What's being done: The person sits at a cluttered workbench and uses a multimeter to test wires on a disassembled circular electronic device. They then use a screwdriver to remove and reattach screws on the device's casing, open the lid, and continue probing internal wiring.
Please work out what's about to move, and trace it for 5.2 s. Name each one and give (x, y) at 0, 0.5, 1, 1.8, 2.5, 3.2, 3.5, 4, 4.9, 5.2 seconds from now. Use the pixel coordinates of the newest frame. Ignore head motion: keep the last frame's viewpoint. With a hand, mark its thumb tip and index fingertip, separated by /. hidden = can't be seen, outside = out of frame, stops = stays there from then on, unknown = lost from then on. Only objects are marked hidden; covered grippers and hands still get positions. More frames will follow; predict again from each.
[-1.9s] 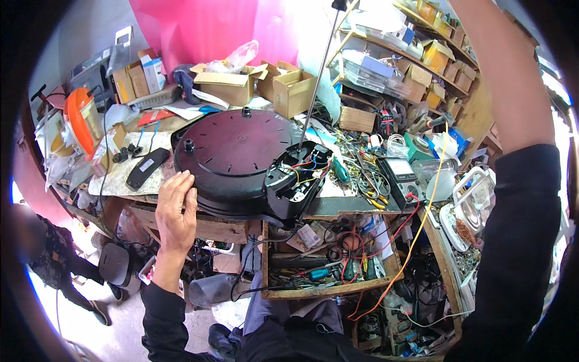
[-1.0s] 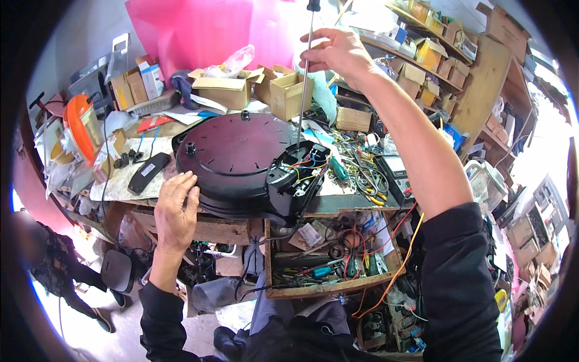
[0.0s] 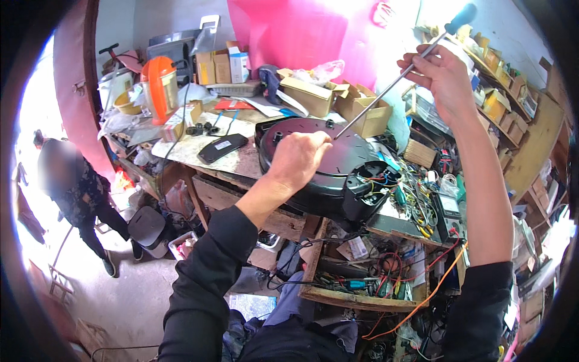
long screwdriver with black and yellow handle: (409, 69) (418, 80) (408, 89) (338, 65) (325, 74) (325, 58) (312, 63) (308, 66) (306, 61) (313, 60)
left hand: (327, 145)/(322, 140) (239, 151)/(242, 146) (269, 140)/(274, 149) (284, 171)/(286, 182) (295, 168)/(285, 186) (293, 170)/(288, 183) (283, 171)/(277, 180) (285, 170)/(279, 178) (284, 170)/(284, 179) (281, 172)/(256, 171)
right hand: (416, 56)/(415, 49) (424, 61)/(421, 55) (416, 67)/(414, 61) (341, 41)/(341, 35) (328, 54)/(329, 47) outside outside outside outside outside

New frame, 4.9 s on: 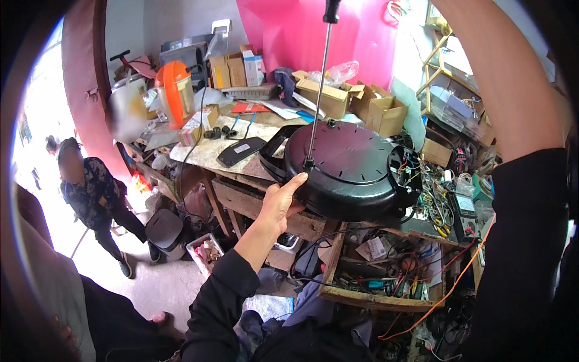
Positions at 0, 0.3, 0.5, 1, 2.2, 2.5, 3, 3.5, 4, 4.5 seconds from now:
long screwdriver with black and yellow handle: (324, 65) (331, 64) (324, 62) (319, 61) (341, 51) (374, 51) (371, 46) (360, 58) (346, 60) (348, 59)
left hand: (304, 174)/(305, 181) (302, 175)/(276, 174) (303, 157)/(276, 140) (317, 130)/(314, 133) (301, 144)/(301, 132) (256, 139)/(252, 137) (253, 155)/(258, 142) (263, 149)/(260, 143) (266, 153)/(263, 147) (263, 154)/(262, 144)
right hand: outside outside (320, 0)/outside (304, 17)/(304, 7) (337, 44)/(338, 40) (368, 41)/(367, 40) (360, 49)/(359, 47) (352, 58)/(352, 59) (339, 51)/(341, 52) (341, 9)/outside

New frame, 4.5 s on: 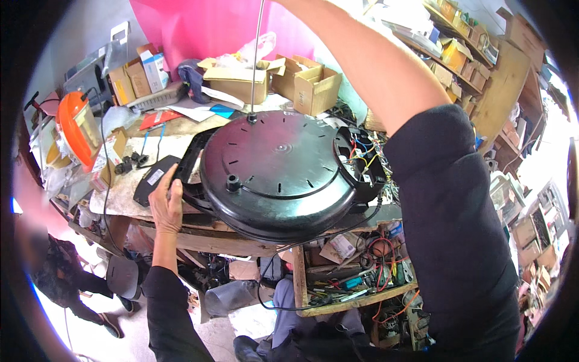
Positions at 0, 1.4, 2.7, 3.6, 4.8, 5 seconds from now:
long screwdriver with black and yellow handle: (259, 32) (263, 36) (260, 24) (261, 25) (262, 27) (274, 24)
right hand: outside outside outside (241, 24)/(252, 20) (249, 34)/(253, 27) (258, 26)/(260, 20)

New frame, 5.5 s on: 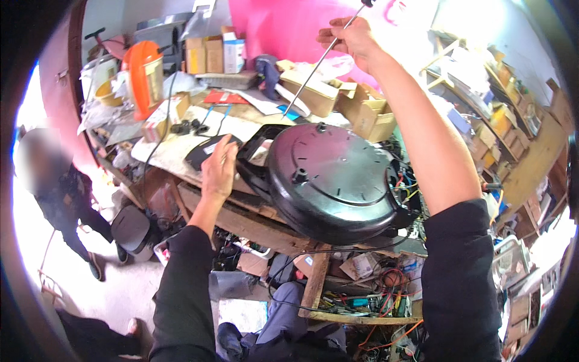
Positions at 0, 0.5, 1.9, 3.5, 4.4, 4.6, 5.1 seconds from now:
long screwdriver with black and yellow handle: (334, 43) (259, 51) (325, 190) (344, 197) (366, 202) (375, 175) (444, 155)
round black electric griddle: (330, 186) (330, 186) (334, 195) (347, 213) (362, 245) stops
round black plastic griddle cover: (335, 169) (335, 169) (341, 166) (356, 173) (367, 154) (365, 130) (389, 146)
left hand: (232, 147)/(226, 136) (228, 151)/(223, 142) (231, 154)/(227, 148) (211, 162)/(209, 147) (242, 99)/(250, 96) (279, 65)/(284, 57) (291, 49)/(300, 37)
right hand: (330, 28)/(329, 24) (253, 47)/(249, 45) (293, 181)/(297, 179) (303, 184)/(316, 180) (341, 196)/(361, 169) (375, 178)/(394, 140) (421, 168)/(429, 145)

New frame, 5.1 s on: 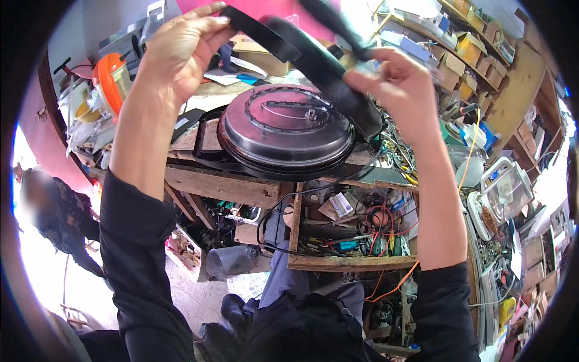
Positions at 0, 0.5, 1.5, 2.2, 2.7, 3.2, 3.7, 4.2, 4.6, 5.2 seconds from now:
long screwdriver with black and yellow handle: (375, 62) (410, 137) (403, 151) stops
round black electric griddle: (285, 129) (285, 129) (284, 132) (290, 134) (294, 138) stops
round black plastic griddle cover: (317, 68) (314, 69) (321, 77) (333, 66) (342, 67) (332, 61) (303, 65) (311, 72) (310, 73) (318, 73)
left hand: (208, 17)/(218, 6) (228, 26)/(230, 7) (225, 38)/(230, 16) (317, 63)/(312, 31) (323, 71)/(338, 26) (304, 53)/(291, 38) (249, 46)/(261, 30) (248, 54)/(271, 37) (249, 55)/(269, 46) (284, 59)/(281, 47)
right hand: (349, 76)/(360, 58) (400, 129)/(401, 120) (205, 171)/(200, 150) (263, 218)/(267, 202) (292, 224)/(298, 204) (298, 223)/(300, 202) (402, 211)/(402, 220) (361, 226)/(359, 218) (372, 235)/(366, 228) (362, 237)/(363, 235)

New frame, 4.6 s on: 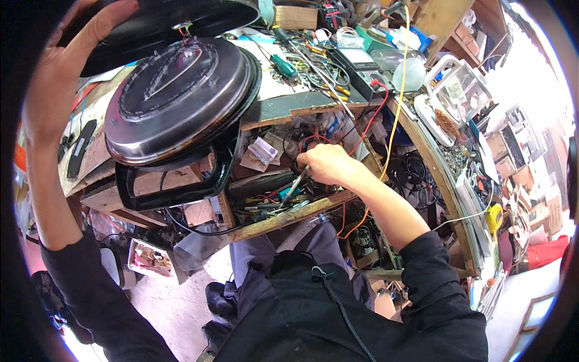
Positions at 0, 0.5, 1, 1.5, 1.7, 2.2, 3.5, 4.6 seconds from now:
round black plastic griddle cover: (167, 22) (167, 16) (168, 17) outside outside outside outside outside
red and black multimeter probes: (297, 182) (293, 185) (293, 183) (273, 181) (280, 179) (223, 49) (187, 44) (221, 25)
left hand: (92, 43)/(112, 20) (118, 25)/(116, 13) (116, 26)/(112, 15) (139, 14)/(129, 3) (143, 12)/outside (149, 7)/outside (137, 17)/(120, 11) (155, 12)/(126, 5)
right hand: (316, 171)/(307, 165) (305, 176)/(306, 174) (300, 172)/(298, 159) (269, 198)/(273, 192) (274, 192)/(280, 191) (229, 45)/(226, 35) (180, 50)/(189, 43) (202, 26)/(205, 22)

